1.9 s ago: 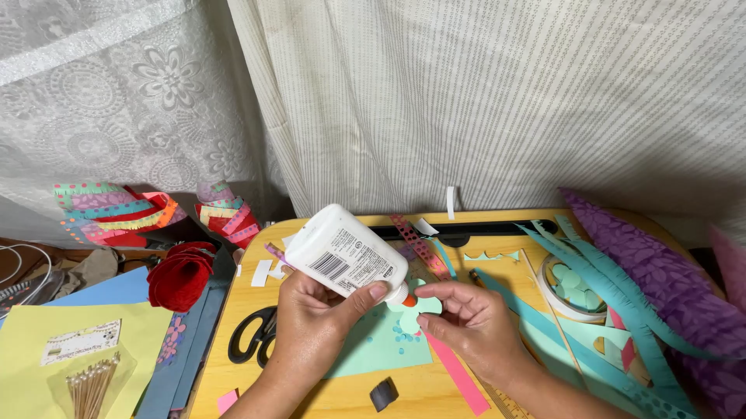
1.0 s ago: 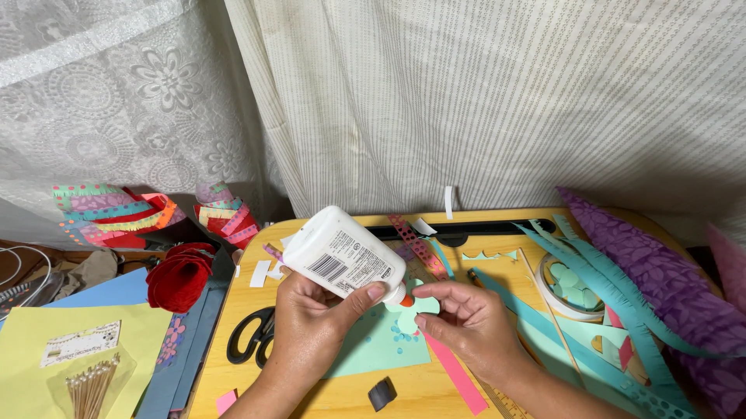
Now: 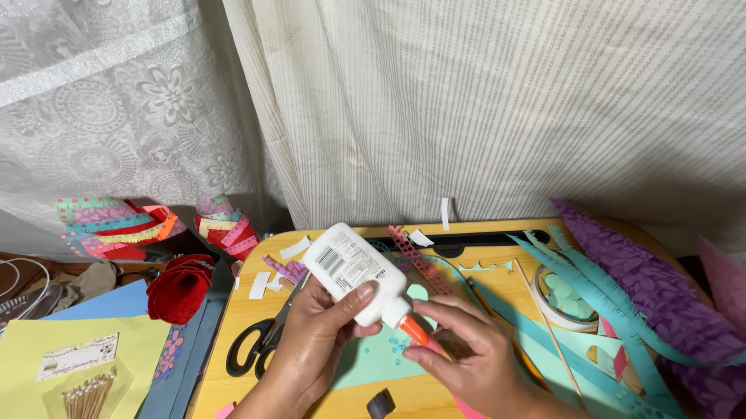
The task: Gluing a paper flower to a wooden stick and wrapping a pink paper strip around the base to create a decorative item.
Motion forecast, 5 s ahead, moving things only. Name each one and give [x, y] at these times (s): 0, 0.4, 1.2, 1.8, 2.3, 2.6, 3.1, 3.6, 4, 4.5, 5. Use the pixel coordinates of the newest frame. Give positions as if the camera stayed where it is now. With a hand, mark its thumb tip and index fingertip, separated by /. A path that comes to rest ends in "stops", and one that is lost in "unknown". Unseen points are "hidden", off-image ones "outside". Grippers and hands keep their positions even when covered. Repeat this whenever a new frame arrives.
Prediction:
white glue bottle with orange cap: [359, 279] [256, 297] [427, 352] [439, 367] [432, 355] [429, 356] [404, 320] [340, 275] stops
mint green paper flower: [418, 307] [411, 325] [400, 297] [401, 295] [402, 294] [402, 293] [451, 250] [418, 323] [413, 324] stops
left hand: [371, 288]/[365, 273] [316, 299]/[269, 260] [376, 314]/[401, 296] [424, 386]/[447, 352] [417, 372]/[425, 347] [388, 354]/[383, 332] [394, 346]/[416, 343] [382, 305]/[379, 287] stops
right hand: [408, 354]/[414, 305] [445, 316]/[414, 317] [403, 365]/[404, 307] [398, 366]/[379, 326] [407, 364]/[397, 333] [407, 387]/[408, 305] [439, 316]/[453, 255] [427, 321]/[417, 300] [421, 326]/[408, 302] [416, 334]/[406, 303] [414, 336]/[407, 303]

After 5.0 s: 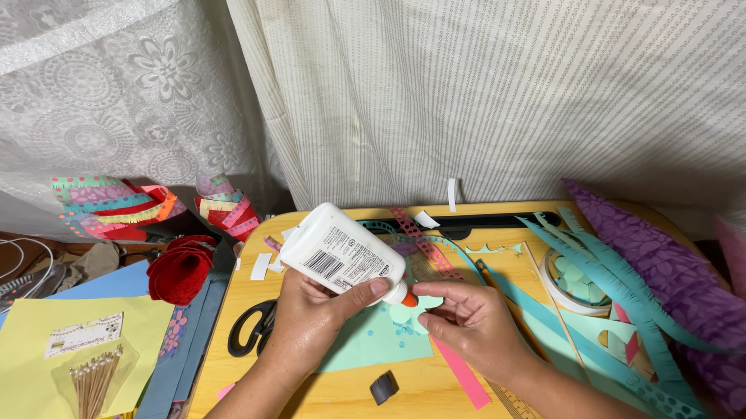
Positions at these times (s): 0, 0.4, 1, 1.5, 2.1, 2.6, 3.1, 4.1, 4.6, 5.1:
white glue bottle with orange cap: [344, 254] [346, 255] [313, 244] [314, 245] [398, 224] [511, 210] [522, 243] stops
mint green paper flower: [415, 308] [415, 309] [415, 304] [423, 298] [408, 307] [393, 284] [394, 293] [408, 298] [416, 301] [419, 306]
long wooden skewer: [557, 312] [557, 312] [557, 312] [557, 312] [557, 312] [557, 312] [578, 351] [555, 238] [304, 238] [310, 248]
left hand: [388, 284]/[381, 270] [388, 285]/[382, 271] [335, 249]/[336, 236] [333, 247]/[341, 237] [409, 251]/[410, 225] [529, 260]/[522, 237] [549, 303]/[530, 291] [494, 174]/[541, 145] [321, 234]/[349, 249] [342, 261]/[348, 271]
right hand: [419, 320]/[411, 287] [419, 320]/[411, 287] [441, 322]/[410, 285] [443, 298]/[424, 281] [438, 307]/[406, 291] [437, 381]/[435, 384] [419, 317]/[395, 294] [433, 311]/[426, 327] [438, 301]/[415, 283] [434, 305]/[422, 290]

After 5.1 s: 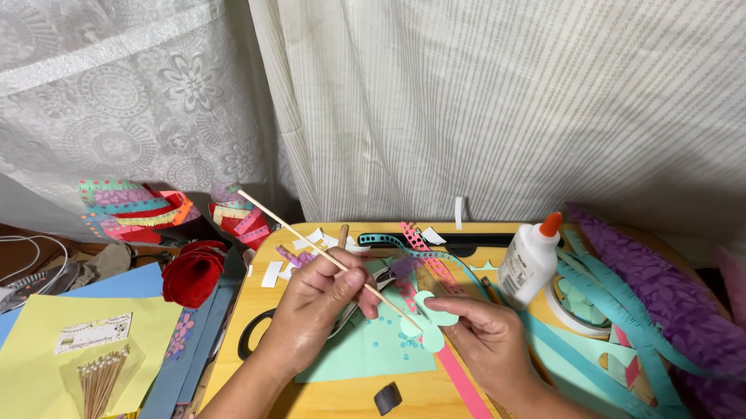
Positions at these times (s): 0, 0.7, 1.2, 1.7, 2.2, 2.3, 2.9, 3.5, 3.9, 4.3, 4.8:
mint green paper flower: [428, 321] [426, 326] [427, 326] [429, 321] [445, 303] [445, 304] [443, 304] [438, 311] [434, 292] [427, 305] [424, 314]
long wooden skewer: [331, 260] [324, 262] [325, 263] [331, 261] [354, 271] [356, 273] [361, 278] [325, 263] [331, 263] [314, 260] [321, 263]
tiny pink paper dot: hidden hidden hidden hidden [423, 341] [423, 341] [423, 341] [413, 332] [415, 330] [420, 316] [424, 313]
left hand: [357, 273]/[362, 283] [377, 290]/[379, 289] [378, 292]/[380, 292] [359, 272]/[360, 276] [389, 299]/[385, 303] [390, 300]/[387, 306] [397, 306]/[395, 314] [369, 287]/[367, 292] [371, 287]/[368, 291] [359, 279]/[358, 283] [369, 281]/[368, 284]
right hand: [442, 321]/[430, 305] [442, 324]/[428, 311] [446, 326]/[427, 311] [447, 320]/[432, 305] [460, 307]/[448, 284] [461, 308]/[448, 286] [458, 308]/[446, 287] [455, 317]/[440, 293] [438, 325]/[439, 275] [439, 334]/[428, 287] [454, 321]/[429, 295]

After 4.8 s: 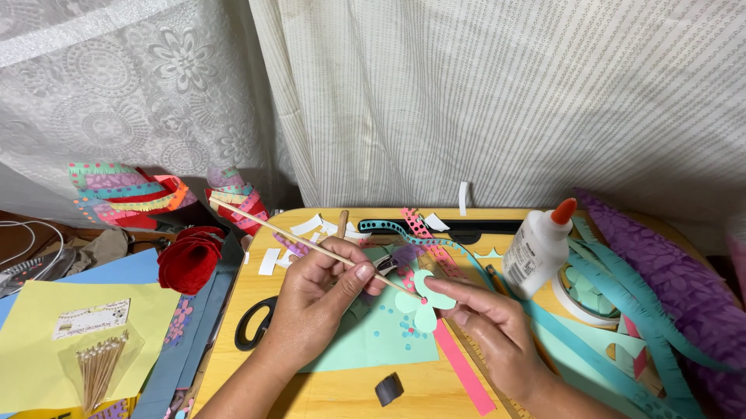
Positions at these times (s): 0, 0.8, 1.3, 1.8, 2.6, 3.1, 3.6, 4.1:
mint green paper flower: [424, 301] [426, 304] [425, 304] [427, 305] [438, 311] [437, 309] [440, 310] [424, 292]
long wooden skewer: [316, 248] [320, 250] [309, 246] [343, 333] [357, 338] [358, 336] [366, 337] [333, 329]
left hand: [367, 267]/[366, 271] [373, 271]/[371, 272] [363, 265]/[361, 268] [410, 311]/[388, 307] [415, 315]/[395, 317] [414, 314]/[395, 315] [419, 319]/[400, 320] [405, 302]/[383, 296]
right hand: [455, 308]/[430, 282] [443, 315]/[427, 286] [434, 318]/[426, 287] [432, 319]/[424, 284] [438, 310]/[436, 268] [436, 313]/[435, 266] [439, 313]/[437, 262] [478, 278]/[462, 281]

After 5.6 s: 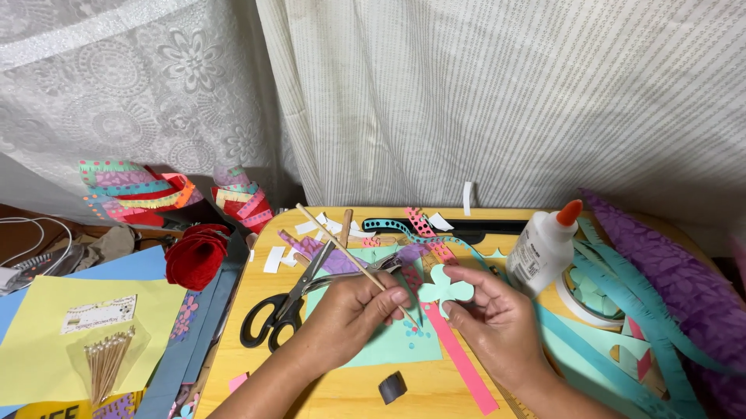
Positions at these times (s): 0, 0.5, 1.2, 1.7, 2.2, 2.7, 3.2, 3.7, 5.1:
white glue bottle with orange cap: [542, 249] [542, 249] [542, 249] [542, 249] [542, 249] [546, 234] [703, 246] [390, 202] [390, 225]
mint green paper flower: [445, 291] [442, 294] [438, 308] [425, 289] [415, 275] [415, 286] [418, 287] [425, 293] [424, 303]
long wooden skewer: [358, 264] [324, 257] [456, 213] [490, 313] [455, 309] [452, 305] [464, 308] stops
left hand: [401, 292]/[408, 311] [381, 277]/[396, 299] [436, 237]/[426, 240] [490, 321]/[487, 312] [509, 226]/[516, 240] [522, 238]/[497, 250] [633, 216]/[640, 236] [408, 229]/[370, 171] [409, 255]/[386, 214]
right hand: [444, 305]/[444, 271] [439, 310]/[439, 276] [459, 293]/[426, 288] [469, 283]/[435, 293] [467, 292]/[428, 293] [478, 264]/[420, 262] [476, 270]/[423, 262] [479, 274]/[432, 268] [474, 274]/[432, 276]

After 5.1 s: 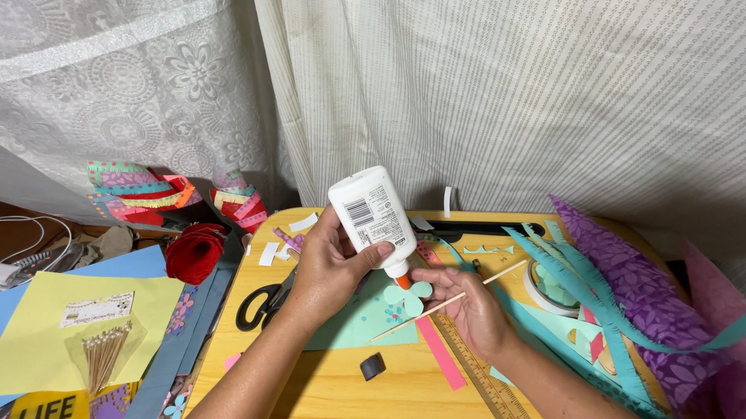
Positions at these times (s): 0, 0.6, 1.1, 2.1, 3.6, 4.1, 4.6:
white glue bottle with orange cap: [373, 220] [374, 221] [376, 224] [527, 228] [530, 252] stops
mint green paper flower: [407, 296] [407, 295] [407, 296] [389, 280] [419, 282] stops
long wooden skewer: [448, 301] [447, 301] [447, 302] hidden [339, 242] [359, 250] [359, 252]
left hand: [390, 248]/[371, 211] [392, 249]/[373, 211] [392, 252]/[375, 211] [504, 249]/[518, 257] [385, 284]/[382, 284] [394, 302]/[388, 307] [392, 301]/[388, 307]
right hand: [452, 269]/[415, 271] [454, 269]/[415, 271] [453, 269]/[414, 273] [435, 293]/[415, 280] [427, 300]/[423, 262] [423, 304]/[423, 265] [422, 304]/[419, 268]

